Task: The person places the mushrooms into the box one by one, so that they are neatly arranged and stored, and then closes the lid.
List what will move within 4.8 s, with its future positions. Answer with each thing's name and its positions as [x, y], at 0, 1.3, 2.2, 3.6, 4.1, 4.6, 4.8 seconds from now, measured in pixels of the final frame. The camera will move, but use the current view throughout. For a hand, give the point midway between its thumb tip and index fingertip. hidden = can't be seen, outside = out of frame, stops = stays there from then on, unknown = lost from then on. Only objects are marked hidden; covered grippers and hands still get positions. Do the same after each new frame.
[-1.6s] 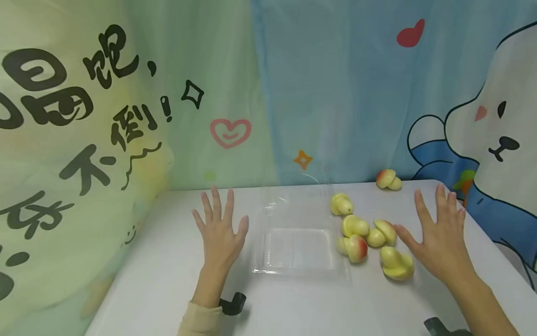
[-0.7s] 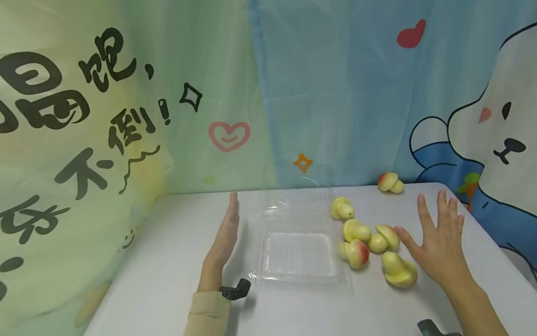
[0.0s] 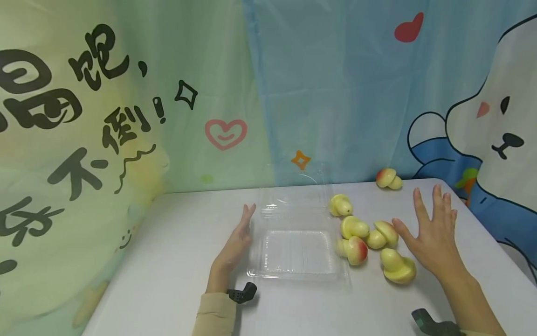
left hand: [260, 218] [269, 226] stops
right hand: [407, 204] [425, 188] [420, 180] [402, 176] [397, 177] stops

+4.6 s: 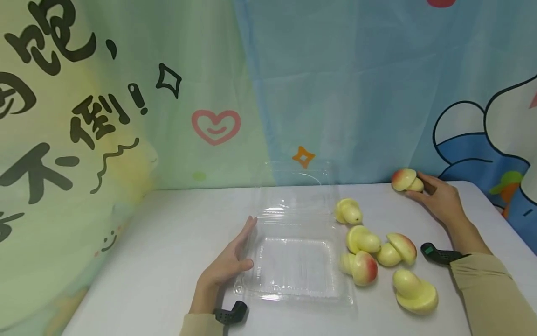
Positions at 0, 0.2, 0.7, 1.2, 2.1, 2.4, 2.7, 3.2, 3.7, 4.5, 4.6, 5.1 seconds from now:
yellow toy mushroom with red-tipped cap: [407, 181] [407, 181] [407, 183] [412, 185] [428, 190] [432, 191] [423, 193] [425, 191] [402, 193] [361, 199] [358, 200] [336, 213]
right hand: [414, 181] [414, 182] [415, 184] [420, 186] [437, 192] [441, 194] [435, 195] [437, 193] [413, 196] [379, 199] [374, 199] [352, 204]

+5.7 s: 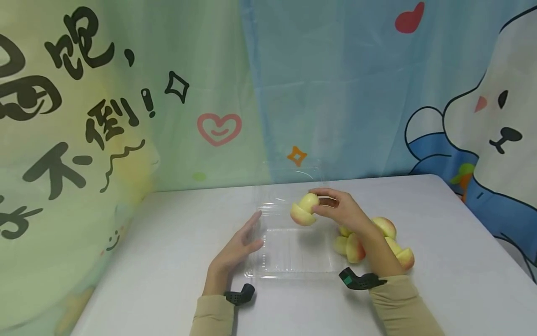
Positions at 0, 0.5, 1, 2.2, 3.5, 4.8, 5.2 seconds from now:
yellow toy mushroom with red-tipped cap: [305, 210] [288, 218] [281, 225] [276, 239] [276, 241] [271, 236] [270, 235]
right hand: [316, 199] [298, 207] [291, 212] [284, 224] [280, 233] stops

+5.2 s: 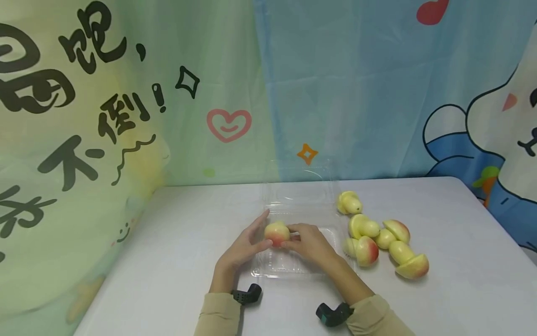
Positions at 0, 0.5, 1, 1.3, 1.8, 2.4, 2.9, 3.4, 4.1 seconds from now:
right hand: [287, 234] [288, 233] [288, 232] [290, 226] [323, 201] [358, 194] [356, 200] [357, 202] [361, 201]

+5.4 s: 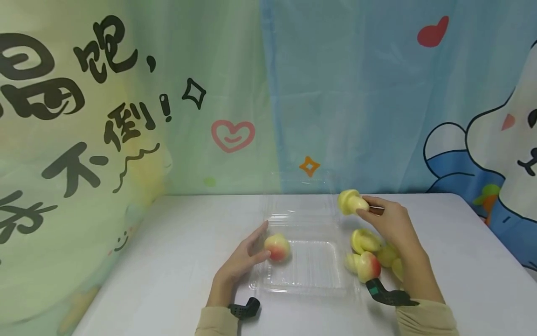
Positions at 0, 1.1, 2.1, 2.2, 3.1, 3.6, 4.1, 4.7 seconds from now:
yellow toy mushroom with red-tipped cap: [352, 203] [323, 227] [314, 246] [312, 248] [308, 249] stops
right hand: [362, 202] [331, 212] [316, 227] [315, 229] [311, 238] [314, 243] stops

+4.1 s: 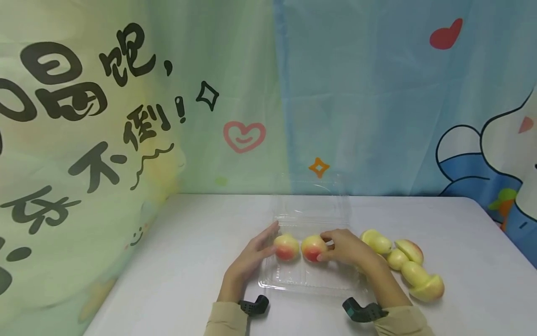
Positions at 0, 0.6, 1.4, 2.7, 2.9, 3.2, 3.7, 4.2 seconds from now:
right hand: [324, 246] [323, 246] [322, 244] [369, 226] [378, 230] [382, 230] [378, 231] [374, 233]

